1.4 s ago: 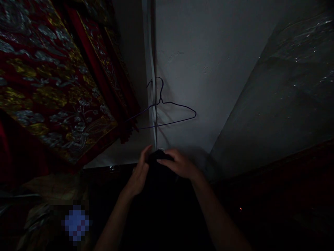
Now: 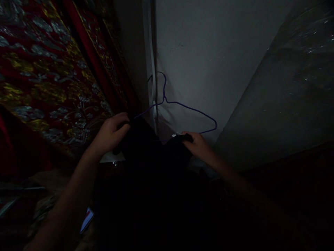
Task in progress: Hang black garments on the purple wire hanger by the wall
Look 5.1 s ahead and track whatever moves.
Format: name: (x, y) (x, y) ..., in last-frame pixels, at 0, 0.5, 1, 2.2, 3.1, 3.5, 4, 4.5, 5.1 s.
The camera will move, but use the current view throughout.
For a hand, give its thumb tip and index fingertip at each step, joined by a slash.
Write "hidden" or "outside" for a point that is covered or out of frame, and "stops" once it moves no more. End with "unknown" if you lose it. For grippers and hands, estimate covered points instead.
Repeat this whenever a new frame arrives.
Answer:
black short-sleeved dress: (154, 190) (160, 182) (159, 179) (148, 194) (158, 179) (159, 180) (160, 180) (162, 182) (155, 184)
purple wire hanger: (166, 112) (157, 110) (157, 107) (119, 138) (145, 113) (152, 106) (151, 106) (151, 107) (149, 108)
left hand: (132, 124)/(136, 121) (132, 115)/(131, 112) (126, 119)/(127, 121) (120, 134)/(116, 129) (147, 164)/(149, 159) (144, 157)/(147, 159) (149, 149)/(151, 144) (141, 158)/(133, 153) (147, 167)/(141, 161)
right hand: (181, 140)/(180, 144) (204, 122)/(202, 124) (205, 114)/(199, 120) (174, 138)/(172, 144) unknown

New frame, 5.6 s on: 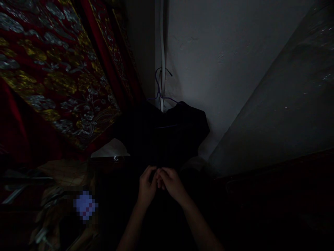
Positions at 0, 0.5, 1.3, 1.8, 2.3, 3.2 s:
black short-sleeved dress: (161, 178) (162, 174) (162, 175) (153, 175) (157, 188) (165, 194)
left hand: (157, 172)/(159, 172) (160, 164)/(161, 164) (156, 121)/(159, 114) (110, 103)/(113, 108) unknown
right hand: (157, 167)/(157, 177) (167, 118)/(166, 128) (163, 118)/(163, 129) (161, 141)/(162, 149) (174, 154)/(175, 163) (173, 122)/(171, 124)

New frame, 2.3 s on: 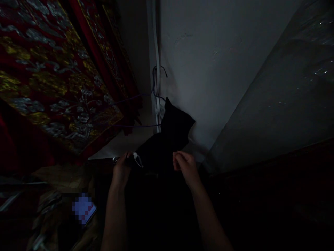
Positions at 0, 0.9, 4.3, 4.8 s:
black short-sleeved dress: (156, 188) (164, 194) (158, 171) (163, 175)
purple wire hanger: (151, 105) (151, 105) (178, 96) (164, 99)
right hand: (172, 153)/(173, 162) (170, 121)/(167, 123) (186, 129)/(196, 105) (181, 143)/(188, 122)

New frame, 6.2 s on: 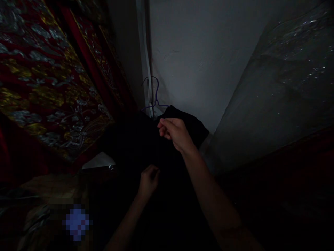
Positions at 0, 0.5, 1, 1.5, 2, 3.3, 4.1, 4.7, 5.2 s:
black short-sleeved dress: (159, 181) (159, 182) (143, 184) (153, 208) (169, 197) (153, 191) (165, 183) (157, 180) (156, 184)
purple wire hanger: (156, 109) (156, 109) (156, 109) (156, 109) (156, 109) (156, 109) (154, 112) (155, 109) (138, 119)
left hand: (159, 171)/(160, 173) (156, 124)/(158, 124) (104, 147)/(103, 151) (144, 158)/(144, 158) (152, 183)/(153, 180) (118, 145)/(114, 152) (128, 118)/(131, 118) (119, 126)/(120, 125) (135, 119)/(145, 118)
right hand: (159, 118)/(158, 127) (159, 125)/(159, 134) (154, 161)/(153, 170) (149, 172)/(150, 163) (168, 142)/(176, 150) (181, 127)/(186, 135) (201, 118)/(202, 127) unknown

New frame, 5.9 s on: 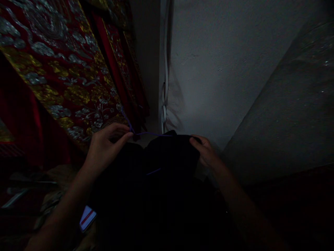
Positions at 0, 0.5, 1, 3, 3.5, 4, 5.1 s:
black short-sleeved dress: (154, 195) (167, 179) (168, 183) (150, 180) (154, 199) (166, 211) (156, 196)
purple wire hanger: (140, 135) (158, 108) (166, 112) (166, 116) stops
left hand: (131, 133)/(129, 131) (159, 161)/(165, 146) (162, 169)/(160, 161) (99, 121)/(104, 127) (136, 156)/(139, 158) (165, 177)/(169, 169) (126, 151)/(125, 148)
right hand: (187, 137)/(184, 139) (210, 112)/(202, 112) (221, 130)/(208, 128) (162, 159)/(163, 171) (160, 172)/(162, 167) (166, 169)/(168, 177) (180, 131)/(182, 132)

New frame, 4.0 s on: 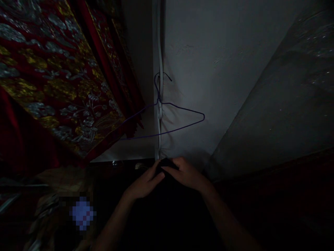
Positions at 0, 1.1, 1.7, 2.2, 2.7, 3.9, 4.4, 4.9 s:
black short-sleeved dress: (164, 208) (154, 193) (165, 185) (166, 182) (163, 180) (164, 173) (166, 179) (154, 179)
purple wire hanger: (160, 113) (160, 113) (160, 113) (159, 110) (158, 107) (184, 103) (166, 106) (164, 105)
left hand: (162, 173)/(167, 165) (122, 150)/(121, 147) (137, 127)/(141, 121) (128, 116)/(131, 114) (134, 115)/(133, 114) (127, 139)/(131, 136) (138, 157)/(135, 154) (137, 167)/(137, 169)
right hand: (163, 166)/(165, 173) (176, 126)/(178, 128) (209, 117)/(210, 112) unknown

